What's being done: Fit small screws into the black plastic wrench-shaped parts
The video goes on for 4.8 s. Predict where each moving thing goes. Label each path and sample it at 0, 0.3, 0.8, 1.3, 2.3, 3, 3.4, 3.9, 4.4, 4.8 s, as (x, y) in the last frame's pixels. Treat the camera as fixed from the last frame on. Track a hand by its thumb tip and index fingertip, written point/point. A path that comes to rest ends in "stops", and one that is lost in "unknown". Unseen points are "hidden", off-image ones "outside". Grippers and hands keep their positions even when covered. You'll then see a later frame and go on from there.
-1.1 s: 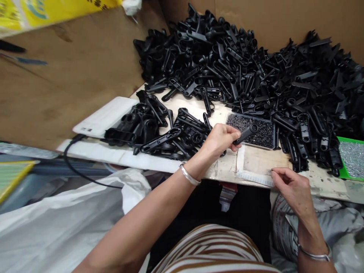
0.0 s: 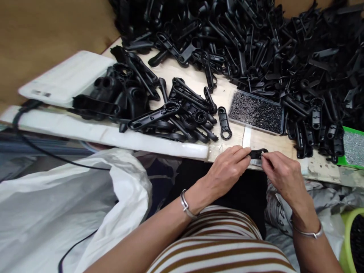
black plastic wrench-shaped part: (257, 154) (256, 153) (255, 153) (255, 154) (257, 152) (261, 159) (271, 158) (354, 108) hidden hidden
black plastic wrench-shaped part: (224, 123) (224, 123) (224, 123) (224, 123) (224, 123) (224, 123) (224, 123) (225, 120) (226, 122) (252, 145)
left hand: (250, 161)/(251, 161) (249, 160)/(250, 162) (249, 161)/(249, 161) (250, 161)/(249, 162) (246, 160)/(252, 163) (254, 173)/(262, 171) (259, 179)/(265, 171) (226, 137)/(232, 136) (230, 143)/(234, 141) (246, 170)/(249, 167)
right hand: (264, 158)/(262, 160) (263, 157)/(260, 163) (264, 156)/(260, 163) (264, 156)/(261, 163) (270, 156)/(270, 153) (265, 158)/(267, 152) (275, 156)/(273, 141) (355, 108)/(360, 88) unknown

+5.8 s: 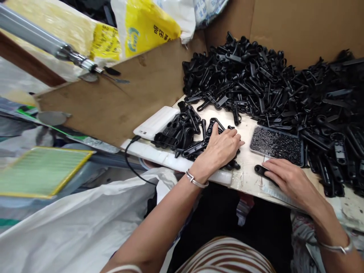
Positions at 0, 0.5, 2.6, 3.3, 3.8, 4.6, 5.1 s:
black plastic wrench-shaped part: (266, 173) (268, 174) (272, 177) stops
small dark screw: hidden hidden hidden hidden (294, 154) (291, 160) (290, 173)
left hand: (244, 141)/(237, 144) (240, 115)/(232, 117) (253, 143)/(249, 146) (265, 156)/(262, 163) (270, 144)/(268, 151) (271, 139)/(271, 144) (291, 174)/(286, 170)
right hand: (267, 173)/(259, 166) (274, 185)/(268, 172) (301, 167)/(295, 161) (282, 150)/(280, 154) (297, 154)/(293, 154) (295, 158)/(292, 157) (292, 175)/(292, 170)

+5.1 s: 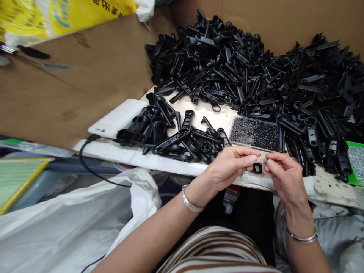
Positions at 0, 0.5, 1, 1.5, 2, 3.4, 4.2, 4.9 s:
small dark screw: (266, 160) (269, 174) (259, 177) (257, 179) (257, 180) (264, 178) (259, 173) (259, 173)
left hand: (262, 161)/(260, 157) (253, 170)/(247, 166) (257, 178)/(250, 174) (258, 182)/(252, 178) (255, 182)/(256, 182) (253, 167)/(255, 172) (253, 167)/(258, 170) (255, 166)/(257, 169)
right hand: (266, 162)/(267, 157) (268, 178)/(271, 174) (260, 181)/(263, 178) (261, 184)/(261, 181) (262, 186)/(263, 179) (268, 181)/(268, 180) (262, 176)/(262, 175) (261, 176)/(261, 175)

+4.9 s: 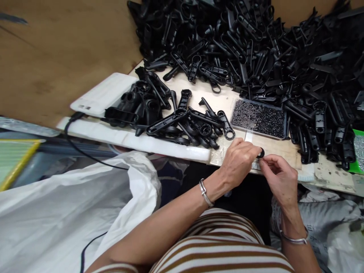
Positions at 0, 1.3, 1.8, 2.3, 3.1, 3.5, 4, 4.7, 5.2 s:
black plastic wrench-shaped part: (258, 152) (256, 153) (258, 153) (258, 152) (253, 154) (252, 154) stops
left hand: (257, 152)/(259, 155) (252, 152)/(259, 148) (254, 150)/(258, 156) (254, 150)/(258, 156) (249, 158)/(254, 152) (249, 158)/(253, 151) (249, 157)/(253, 153) (247, 156)/(252, 156) (247, 157)/(250, 150)
right hand: (262, 162)/(263, 161) (269, 160)/(268, 160) (267, 159)/(266, 159) (266, 157)/(263, 159) (269, 157)/(267, 158) (264, 157)/(259, 160) (257, 157)/(253, 159) (259, 156)/(255, 159) (270, 155)/(273, 152)

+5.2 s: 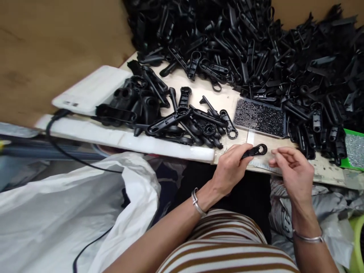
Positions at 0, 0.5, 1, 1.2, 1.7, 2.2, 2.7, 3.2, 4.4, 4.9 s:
black plastic wrench-shaped part: (254, 152) (258, 156) (258, 158) (258, 158) (261, 155) hidden hidden hidden hidden hidden
black plastic wrench-shaped part: (229, 124) (229, 124) (229, 124) (229, 124) (229, 124) (229, 124) (229, 124) (232, 128) (253, 150) (252, 152)
left hand: (251, 156)/(254, 149) (257, 161)/(261, 156) (257, 161)/(259, 155) (258, 160)/(261, 156) (260, 161)/(265, 159) (235, 146)/(239, 145) (226, 142)/(229, 145) (223, 139)/(223, 139) (240, 151)/(244, 156) (244, 154)/(244, 160)
right hand: (272, 153)/(274, 151) (263, 157)/(265, 150) (266, 158)/(263, 152) (267, 158)/(265, 150) (266, 153)/(264, 145) (329, 97)/(325, 85) (288, 108)/(285, 106) (239, 141)/(236, 142) (266, 157)/(260, 155) (261, 155)/(259, 159)

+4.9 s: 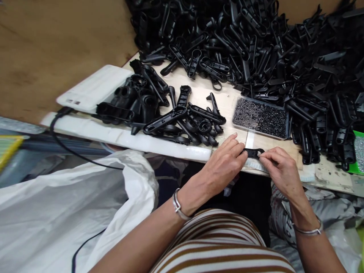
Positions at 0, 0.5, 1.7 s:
left hand: (242, 156)/(243, 161) (242, 156)/(243, 162) (242, 118)/(242, 129)
right hand: (262, 157)/(259, 161) (261, 157)/(259, 161) (262, 124)/(261, 126)

